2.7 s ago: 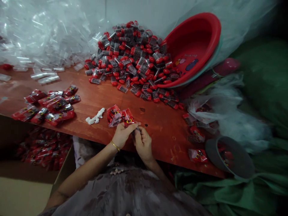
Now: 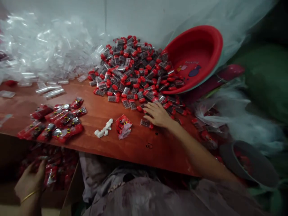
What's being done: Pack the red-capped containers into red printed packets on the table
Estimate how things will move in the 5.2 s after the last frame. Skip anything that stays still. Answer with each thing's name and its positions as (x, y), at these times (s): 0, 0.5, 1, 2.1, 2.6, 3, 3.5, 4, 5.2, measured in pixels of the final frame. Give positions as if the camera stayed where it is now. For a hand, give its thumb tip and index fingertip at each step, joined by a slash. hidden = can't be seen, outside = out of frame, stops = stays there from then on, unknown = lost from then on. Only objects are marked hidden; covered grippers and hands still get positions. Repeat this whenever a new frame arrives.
red-capped container: (146, 124) (147, 128) (149, 132) (158, 136) (158, 139) (156, 141) (161, 156) (160, 154) (152, 143)
red printed packet: hidden hidden (124, 122) (134, 133) (137, 133) (142, 137) (145, 139) (144, 138) (142, 132)
right hand: (144, 116)/(141, 110) (151, 133)/(147, 125) (150, 134)/(147, 125) (141, 133)/(137, 135) (157, 135)/(147, 132) (159, 145)/(157, 140) (164, 160)/(157, 153) (162, 157)/(156, 153) (152, 146)/(148, 147)

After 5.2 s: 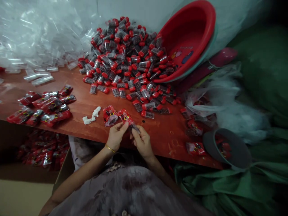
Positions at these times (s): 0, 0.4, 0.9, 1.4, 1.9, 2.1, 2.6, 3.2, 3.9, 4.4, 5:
red-capped container: (134, 127) (131, 126) (129, 125) (131, 128) (130, 125) (129, 125) (125, 125) hidden hidden hidden hidden
red printed packet: (126, 117) (121, 117) (123, 115) (124, 118) (122, 116) (121, 115) (118, 115) (116, 121) hidden hidden hidden
red printed packet: hidden hidden hidden hidden hidden hidden hidden hidden hidden (111, 111) (122, 112)
left hand: (130, 123)/(129, 124) (129, 120)/(128, 123) (126, 121)/(128, 126) (134, 123)/(134, 127) (129, 122)/(130, 127) (127, 120)/(131, 122) (125, 118)/(127, 121) (122, 124)/(124, 126) (95, 116)/(93, 116) (112, 115)/(111, 112) (124, 117)/(122, 113)
right hand: (133, 130)/(131, 131) (129, 129)/(127, 130) (127, 128)/(126, 131) (127, 129)/(125, 132) (127, 127)/(126, 131) (127, 127)/(125, 131) (125, 130)/(123, 131) (118, 129)/(126, 134) (140, 120)/(143, 113) (141, 119)/(143, 112) (125, 116)/(121, 120)

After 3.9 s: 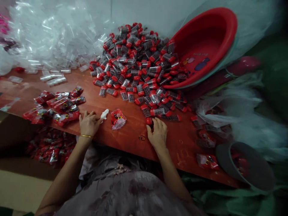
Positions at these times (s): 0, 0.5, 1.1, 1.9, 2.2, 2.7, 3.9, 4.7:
red-capped container: (152, 122) (151, 121) (160, 122) (155, 120) (155, 133) (151, 141) (149, 146) (151, 137)
red printed packet: hidden (119, 114) (131, 116) (136, 121) (136, 123) (138, 126) (138, 131) (134, 130)
left hand: (103, 118)/(101, 118) (119, 118)/(119, 115) (132, 122)/(131, 118) (138, 121)/(133, 122) (139, 123)/(135, 125) (142, 126)/(138, 126) (140, 126)/(135, 134) (143, 132)/(140, 130)
right hand: (148, 125)/(151, 118) (149, 124)/(152, 118) (135, 122)/(129, 124) (155, 122)/(157, 117) (154, 135)/(151, 132) (150, 143)/(148, 143) (148, 148)/(146, 149) (146, 139)/(144, 137)

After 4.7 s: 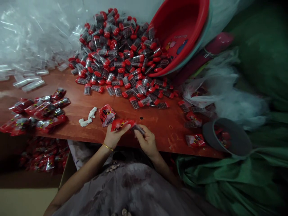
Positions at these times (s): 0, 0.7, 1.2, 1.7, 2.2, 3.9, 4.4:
red-capped container: (138, 128) (137, 117) (137, 114) (136, 114) (138, 129) hidden hidden
red printed packet: (122, 125) (121, 119) (126, 123) (121, 121) (122, 123) (112, 121) (31, 132)
red-capped container: hidden hidden (144, 102) (144, 102) (144, 102) (144, 102) (133, 107)
left hand: (130, 124)/(128, 123) (129, 123)/(127, 124) (128, 125)/(127, 125) (119, 119)/(118, 120) (121, 121)/(120, 122) unknown
right hand: (135, 131)/(133, 130) (137, 118)/(138, 112) (129, 123)/(128, 128) (137, 115)/(139, 113) (141, 130)/(142, 129) (119, 124)/(125, 127) (130, 115)/(130, 109)

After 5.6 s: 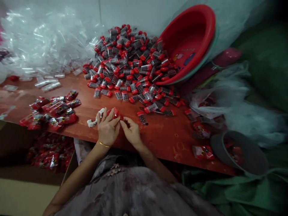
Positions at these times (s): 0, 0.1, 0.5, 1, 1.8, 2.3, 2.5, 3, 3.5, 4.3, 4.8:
red-capped container: (142, 118) (142, 118) (142, 118) (142, 118) (141, 128) (136, 136) (136, 134) (137, 132) (137, 131) (135, 129) (135, 129)
red printed packet: (117, 115) (120, 116) (127, 117) (121, 119) (122, 123) (123, 125) (123, 125) (125, 126) (127, 124) (128, 122) (127, 120)
left hand: (119, 121)/(120, 117) (121, 121)/(119, 114) (129, 122)/(125, 114) (125, 119)/(123, 118) (125, 118)/(123, 120) (127, 123)/(126, 124) (128, 123)/(126, 125) (129, 123)/(126, 124) (132, 126)/(129, 126) (130, 123)/(130, 128) (133, 126)/(133, 129)
right hand: (123, 122)/(120, 120) (125, 119)/(120, 120) (129, 120)/(122, 124) (135, 120)/(134, 119) (144, 129)/(142, 130) (137, 137)/(136, 135) (135, 136)/(135, 135) (137, 133)/(135, 133) (136, 132)/(135, 132) (133, 131)/(132, 131) (133, 130)/(133, 130)

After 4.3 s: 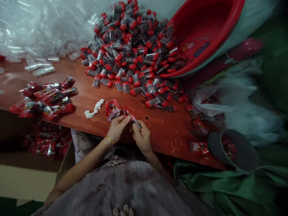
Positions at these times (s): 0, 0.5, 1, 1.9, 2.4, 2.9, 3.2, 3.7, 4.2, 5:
red printed packet: (128, 115) (128, 113) (127, 112) (128, 115) (132, 114) (128, 111) (128, 116) (56, 101) hidden hidden
red-capped container: (153, 102) (153, 102) (153, 102) (153, 102) (153, 102) (153, 102) (153, 102) (150, 103) (144, 115) (144, 116)
left hand: (131, 117)/(131, 122) (134, 120)/(133, 122) (133, 120)/(132, 125) (139, 121)/(136, 121) (139, 122)/(137, 126) (136, 116)/(137, 120) (135, 120)/(134, 127) (63, 98)/(74, 100) (97, 109)/(97, 109) (116, 108)/(115, 107)
right hand: (134, 124)/(132, 125) (134, 124)/(133, 124) (134, 121)/(131, 124) (131, 126)/(131, 127) (138, 123)/(133, 124) (134, 126)/(132, 128) (130, 125)/(132, 129) (144, 105)/(147, 99) (141, 123)/(148, 113) (144, 122)/(144, 117)

